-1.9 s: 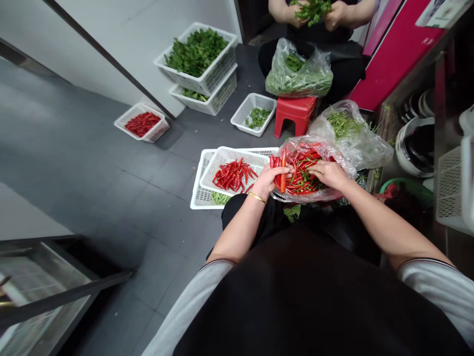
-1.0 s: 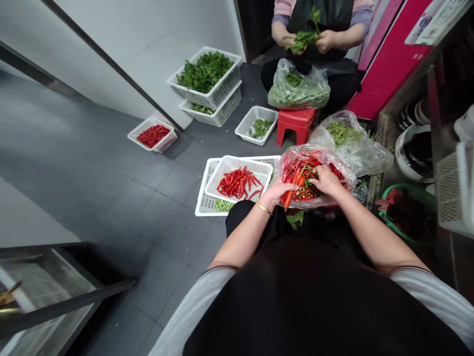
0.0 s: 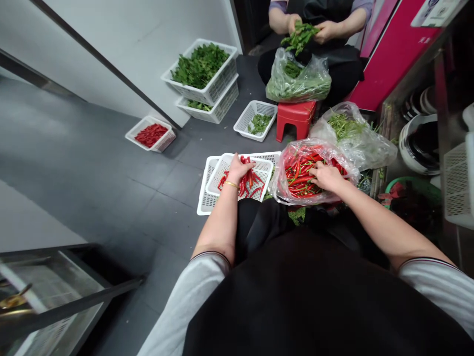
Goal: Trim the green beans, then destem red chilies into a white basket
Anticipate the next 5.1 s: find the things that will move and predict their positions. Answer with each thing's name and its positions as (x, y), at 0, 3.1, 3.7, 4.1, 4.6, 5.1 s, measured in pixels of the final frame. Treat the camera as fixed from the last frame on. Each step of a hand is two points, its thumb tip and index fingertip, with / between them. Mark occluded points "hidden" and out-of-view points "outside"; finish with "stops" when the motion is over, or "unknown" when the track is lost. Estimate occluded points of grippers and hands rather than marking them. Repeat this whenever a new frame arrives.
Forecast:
handful of red chilies: hidden (293, 167) (296, 174) (297, 185) (297, 174) (284, 178)
left hand: (256, 163)/(247, 155) (299, 172)/(299, 172) (311, 180)/(308, 179) (309, 178)/(305, 183) (310, 175)/(309, 163) (295, 174)/(290, 173)
right hand: (312, 180)/(312, 175) (305, 174)/(308, 170) (316, 172)/(321, 174) (307, 169)/(312, 170) (306, 157)/(305, 160) (321, 182)/(321, 178)

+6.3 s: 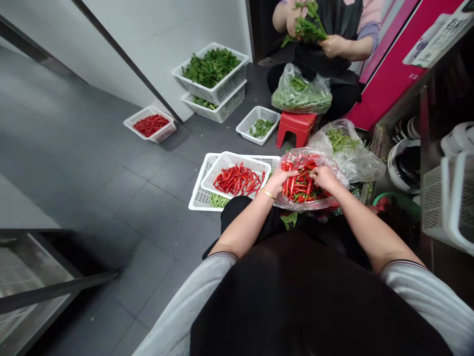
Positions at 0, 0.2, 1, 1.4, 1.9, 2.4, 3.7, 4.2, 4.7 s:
handful of red chilies: (288, 176) (277, 177) (271, 176) (289, 180) (268, 177) (293, 180) (232, 172) hidden hidden
handful of red chilies: hidden hidden hidden hidden hidden hidden hidden (307, 171) (276, 177)
left hand: (297, 172)/(295, 169) (282, 168)/(284, 169) (284, 174)/(283, 171) (302, 188)/(302, 181) (279, 176)/(279, 170) (304, 180)/(303, 170) (233, 158)/(232, 163) (315, 178)/(312, 179) (288, 168)/(285, 174)
right hand: (312, 177)/(311, 175) (310, 188)/(305, 186) (299, 178)/(297, 175) (301, 170)/(305, 173) (299, 179)/(299, 176) (303, 166)/(303, 170) (303, 197)/(300, 195) unknown

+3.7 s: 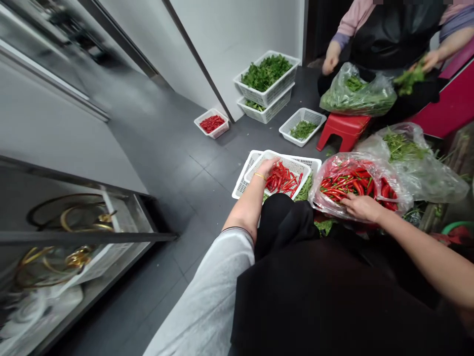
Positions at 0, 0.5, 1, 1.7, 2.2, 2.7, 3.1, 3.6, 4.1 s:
handful of red chilies: hidden (361, 179) (321, 180) (340, 193) (319, 200) (340, 189) (327, 188) (345, 216) (343, 218)
left hand: (280, 158)/(277, 161) (370, 188)/(366, 188) (337, 173)/(332, 179) (355, 182)/(349, 189) (325, 197)/(322, 197) (354, 189)/(346, 189) (338, 191)/(334, 190) (352, 216)/(351, 214) (351, 217)/(349, 214)

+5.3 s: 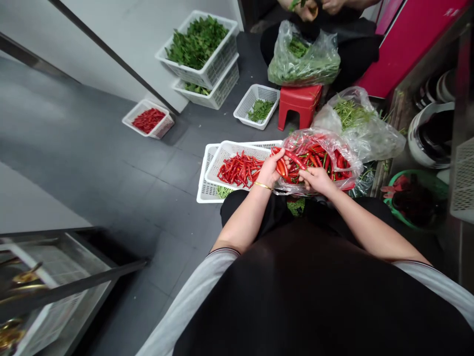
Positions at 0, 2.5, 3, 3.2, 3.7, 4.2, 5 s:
handful of red chilies: (281, 163) hidden hidden hidden (308, 168) (283, 170) (297, 154)

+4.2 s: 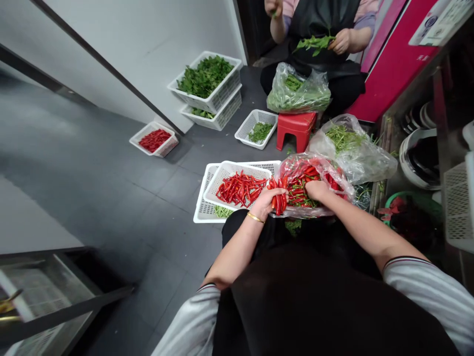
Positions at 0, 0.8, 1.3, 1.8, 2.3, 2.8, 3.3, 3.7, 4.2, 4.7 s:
handful of red chilies: (278, 195) (291, 181) hidden hidden hidden hidden hidden hidden hidden hidden
handful of red chilies: hidden hidden hidden (296, 211) (290, 201) (288, 209) (272, 159) (290, 203) stops
left hand: (286, 192)/(285, 192) (300, 186)/(295, 165) unknown

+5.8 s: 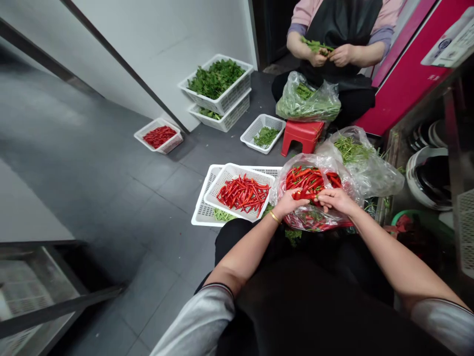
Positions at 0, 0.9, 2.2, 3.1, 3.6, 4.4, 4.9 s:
handful of red chilies: hidden hidden hidden hidden (305, 209) (294, 196) (299, 213)
left hand: (312, 204)/(308, 197) (307, 195)/(302, 186) (303, 199)/(300, 194) (306, 228)/(301, 224) (315, 215)/(309, 215) (308, 198)/(304, 199) (309, 205)/(306, 211)
right hand: (316, 197)/(316, 203) (314, 182)/(316, 186) (310, 183)/(312, 183) (324, 207)/(328, 209) (309, 197)/(313, 211) (315, 197)/(316, 191) (310, 194)/(311, 205)

